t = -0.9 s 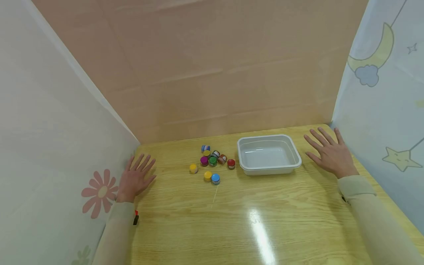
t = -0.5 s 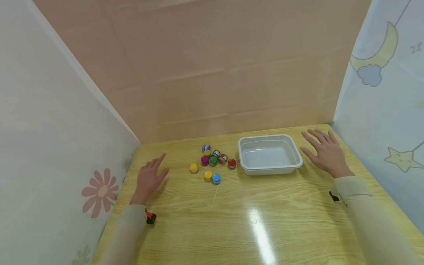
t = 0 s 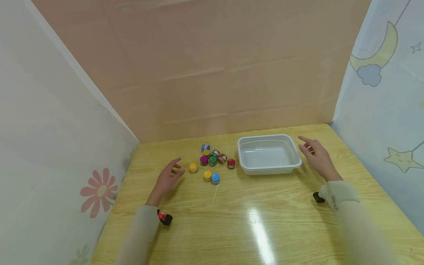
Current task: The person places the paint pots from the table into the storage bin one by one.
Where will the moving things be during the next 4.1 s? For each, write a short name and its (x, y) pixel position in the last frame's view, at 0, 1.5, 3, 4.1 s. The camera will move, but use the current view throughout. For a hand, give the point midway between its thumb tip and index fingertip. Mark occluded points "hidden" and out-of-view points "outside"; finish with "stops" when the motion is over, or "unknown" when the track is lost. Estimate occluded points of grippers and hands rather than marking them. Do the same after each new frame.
yellow-lidded paint pot: (193, 168) (194, 168) (207, 156) (258, 146)
left hand: (184, 166) (197, 167) (211, 155) (265, 146)
right hand: (305, 142) (302, 149) stops

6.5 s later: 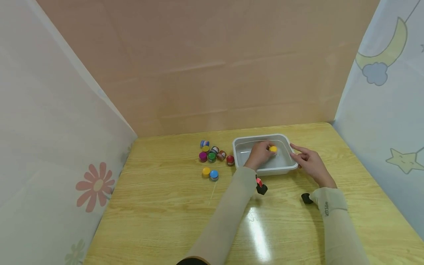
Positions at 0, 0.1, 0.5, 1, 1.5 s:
left hand: (281, 150) (280, 150) (278, 151) (279, 147) (264, 145)

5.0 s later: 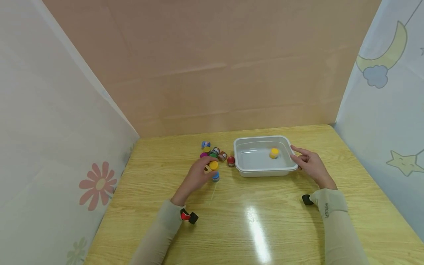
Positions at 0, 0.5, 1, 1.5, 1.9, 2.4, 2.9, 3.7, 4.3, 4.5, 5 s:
yellow-lidded paint pot: (213, 166) (227, 163) (240, 160) (252, 158) (261, 156) (269, 152) (273, 150) (274, 156) (273, 156) (273, 156) (277, 158)
left hand: (220, 168) (235, 165) (249, 162) (262, 159) (272, 157) (279, 153) (283, 150) (281, 156) stops

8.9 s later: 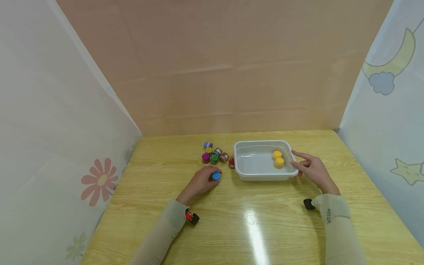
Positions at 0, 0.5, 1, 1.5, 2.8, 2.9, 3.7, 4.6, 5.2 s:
light blue paint pot: (216, 177) (218, 173) (222, 172) (225, 170) (247, 162) (252, 160) (271, 157) (281, 161) (282, 166)
left hand: (223, 180) (226, 177) (230, 174) (234, 172) (256, 164) (262, 162) (280, 157) (290, 163) (292, 168)

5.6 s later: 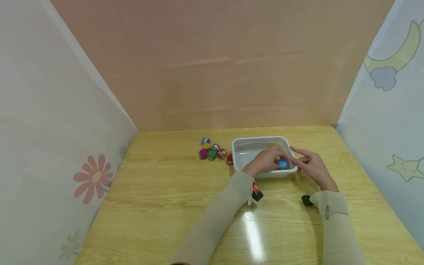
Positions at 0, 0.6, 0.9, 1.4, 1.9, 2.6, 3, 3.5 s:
left hand: (291, 166) (290, 168) (290, 168) (289, 169) (293, 169) (293, 167) (290, 163) (267, 149)

